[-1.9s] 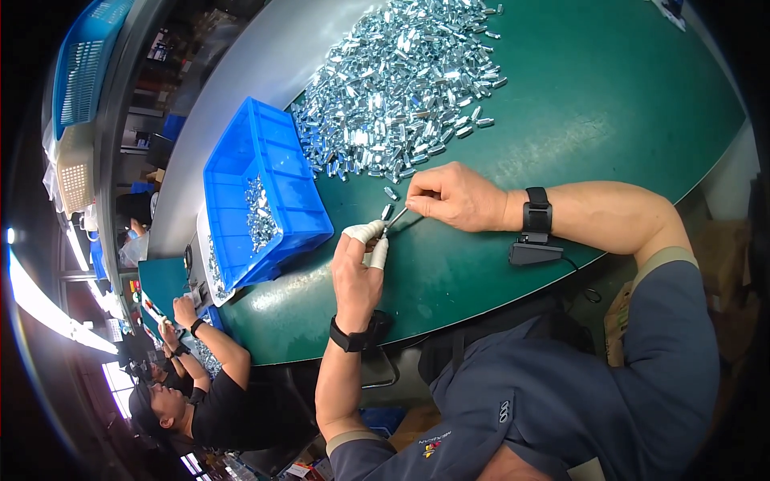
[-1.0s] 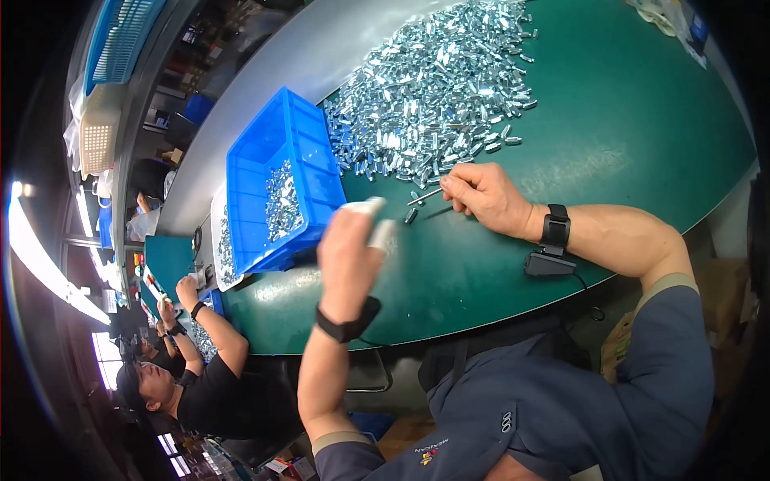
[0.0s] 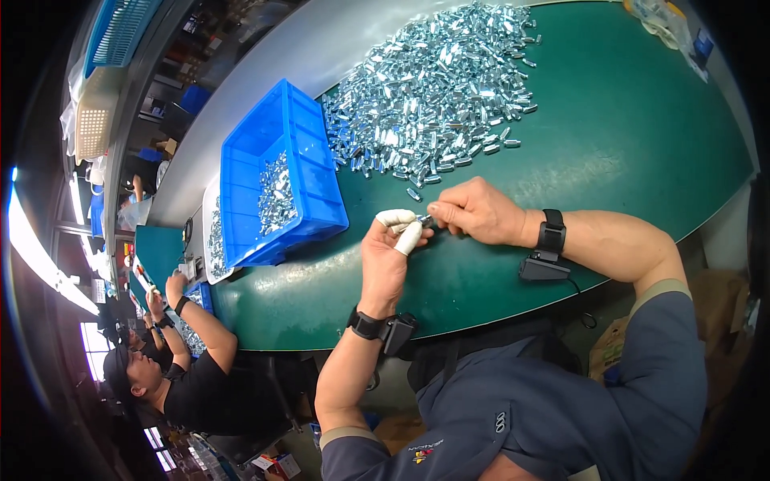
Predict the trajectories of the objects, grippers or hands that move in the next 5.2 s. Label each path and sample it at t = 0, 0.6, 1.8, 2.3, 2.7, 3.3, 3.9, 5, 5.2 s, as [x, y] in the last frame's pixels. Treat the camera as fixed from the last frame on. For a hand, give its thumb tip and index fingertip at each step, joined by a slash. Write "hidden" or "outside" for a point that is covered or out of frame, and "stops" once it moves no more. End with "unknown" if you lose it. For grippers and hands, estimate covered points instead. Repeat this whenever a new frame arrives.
thin metal rod: [426, 218] [428, 174] [444, 197] [447, 225] [434, 268] [430, 273] [431, 263] [423, 220] [424, 217]
left hand: [412, 223]/[406, 213] [315, 203]/[307, 185] [433, 211]/[423, 207] [289, 208]/[276, 195] [454, 165]/[459, 135] [487, 163]/[497, 147] [407, 207]/[403, 191] [399, 229]/[398, 219] [398, 229]/[398, 218]
right hand: [433, 206]/[449, 222] [453, 161]/[453, 187] [451, 190]/[456, 201] [454, 202]/[472, 214] [439, 255]/[455, 248] [433, 260]/[447, 255] [438, 248]/[452, 245] [439, 204]/[442, 212] [441, 202]/[444, 210]

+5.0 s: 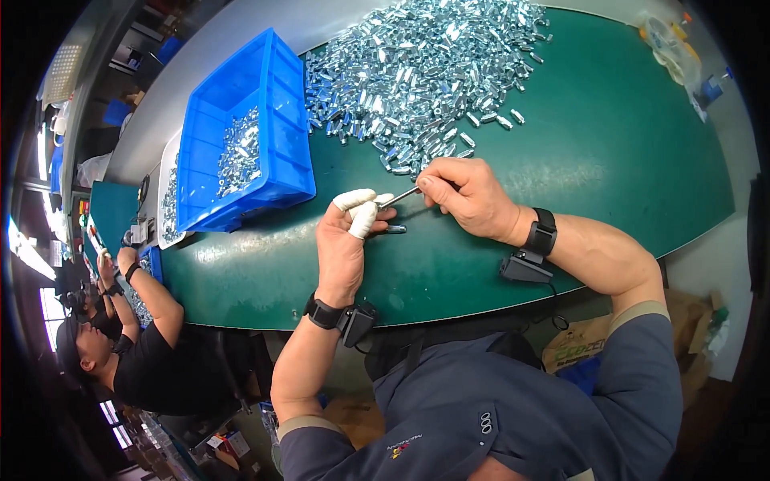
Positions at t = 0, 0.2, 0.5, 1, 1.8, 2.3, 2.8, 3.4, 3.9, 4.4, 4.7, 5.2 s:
thin metal rod: [401, 196] [403, 193] [403, 206] [402, 211] [394, 195] [395, 199] [405, 211] [407, 167] [404, 179] [401, 180] [399, 181] [418, 179]
small silver metal sleeve: [378, 207] [380, 205] [391, 213] [392, 216] hidden hidden hidden hidden hidden hidden hidden hidden
small silver metal sleeve: [395, 228] [395, 228] hidden hidden [378, 213] [368, 209] [396, 215] hidden hidden hidden hidden hidden
small silver metal sleeve: hidden hidden hidden hidden hidden hidden hidden hidden hidden hidden [360, 186] [394, 193]
left hand: [371, 203]/[371, 192] [370, 203]/[371, 191] [389, 215]/[386, 201] [380, 221]/[377, 209] [379, 226]/[375, 210] [374, 217]/[366, 207] [397, 218]/[390, 208] [281, 164]/[268, 144] [343, 169]/[348, 153] [359, 187]/[359, 172] [359, 192]/[358, 178] [393, 200]/[385, 192]
right hand: [422, 181]/[423, 190] [424, 179]/[425, 189] [418, 197]/[426, 208] [417, 201]/[428, 216] [418, 183]/[425, 201] [417, 190]/[433, 205] [414, 208]/[428, 223] [432, 156]/[433, 183] [429, 167]/[433, 194] unknown

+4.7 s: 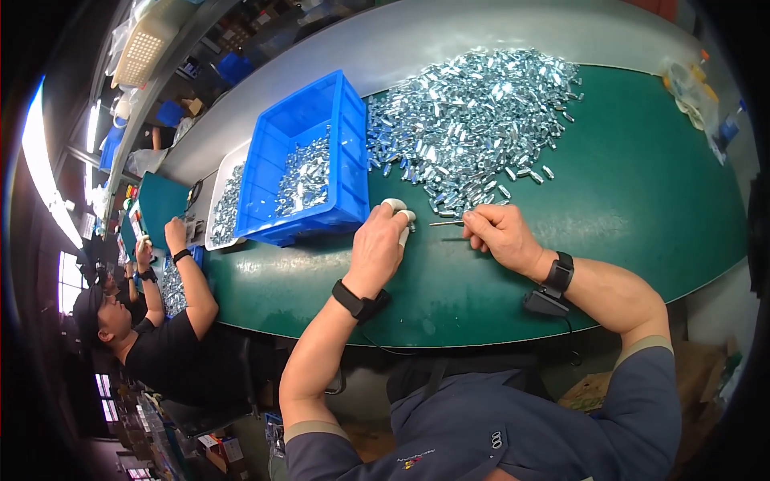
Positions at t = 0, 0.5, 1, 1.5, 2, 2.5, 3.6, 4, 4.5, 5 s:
thin metal rod: [446, 224] [462, 225] [465, 218] [476, 231] [454, 240] [460, 246] [449, 238] [445, 230] [462, 227] [477, 225]
small silver metal sleeve: [411, 225] [441, 234] [441, 229] [450, 238] [438, 245] [455, 251] hidden hidden hidden hidden
small silver metal sleeve: hidden [407, 212] [407, 212] [407, 212] [407, 212] [407, 212] [416, 229] [419, 236] [440, 250] hidden
left hand: [410, 230]/[411, 218] [440, 240]/[434, 232] [438, 233]/[432, 227] [445, 245]/[443, 237] [435, 251]/[433, 240] [448, 250]/[448, 242] [408, 225]/[411, 203] [419, 247]/[425, 220] [444, 252]/[449, 228] [431, 252]/[437, 236]
right hand: [468, 215]/[469, 238] [477, 215]/[482, 234] [484, 211]/[491, 231] [495, 225]/[502, 243] [470, 233]/[474, 247] [468, 246]/[472, 255] [470, 230]/[473, 248] [468, 224]/[471, 242] unknown

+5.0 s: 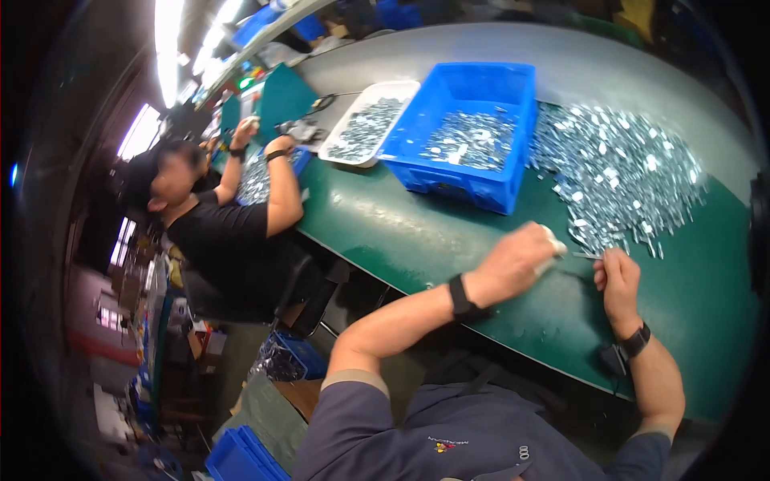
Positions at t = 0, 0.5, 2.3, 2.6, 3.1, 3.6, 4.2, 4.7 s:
thin metal rod: [586, 256] [550, 285] [568, 250] [579, 238] [571, 245] [586, 233] [589, 231] [570, 241]
small silver metal sleeve: hidden hidden hidden [556, 228] [556, 242] [530, 210] hidden hidden
left hand: [546, 259]/[561, 247] [536, 202]/[551, 187] [550, 227]/[558, 213] [556, 233]/[561, 222] [551, 246]/[557, 236] [521, 213]/[528, 202] [548, 238]/[561, 223] [538, 229]/[541, 214]
right hand: [598, 254]/[590, 272] [566, 271]/[574, 285] [587, 248]/[579, 269] [594, 241]/[583, 260] [586, 243]/[577, 261] [604, 236]/[587, 260] [606, 232]/[588, 254] [586, 243]/[576, 261]

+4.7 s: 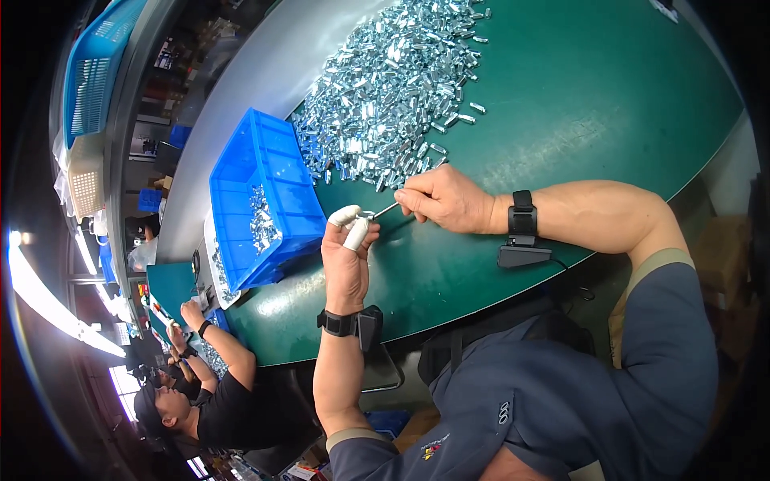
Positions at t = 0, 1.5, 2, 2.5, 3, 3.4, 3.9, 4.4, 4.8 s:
thin metal rod: [386, 209] [384, 221] [400, 271] [400, 271] [404, 274] [408, 252] [406, 207] [384, 215] [385, 233]
small silver metal sleeve: [367, 215] [330, 247] hidden hidden hidden hidden hidden hidden hidden
left hand: [362, 222]/[356, 208] [329, 254]/[321, 247] [411, 170]/[417, 135] [436, 184]/[446, 157] [398, 231]/[402, 206] [387, 242]/[380, 214] [374, 244]/[366, 232] [366, 242]/[360, 235] [374, 249]/[370, 240]
right hand: [399, 196]/[413, 213] [394, 210]/[414, 228] [397, 258]/[417, 254] [397, 261]/[416, 255] [406, 261]/[421, 259] [418, 249]/[420, 244] [418, 201]/[421, 197] [396, 209]/[400, 206] [396, 225]/[401, 224]

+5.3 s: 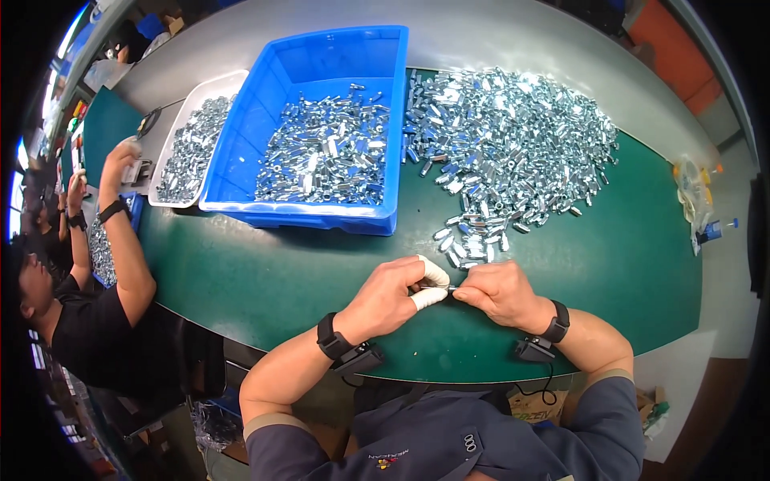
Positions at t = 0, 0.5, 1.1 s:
thin metal rod: [452, 289] [455, 273] [450, 272]
small silver metal sleeve: [445, 289] [411, 272] hidden
left hand: [441, 293]/[442, 281] [405, 276]/[405, 265] [428, 243]/[434, 228]
right hand: [456, 295]/[465, 292] [477, 273]/[485, 281] [474, 271]/[480, 279]

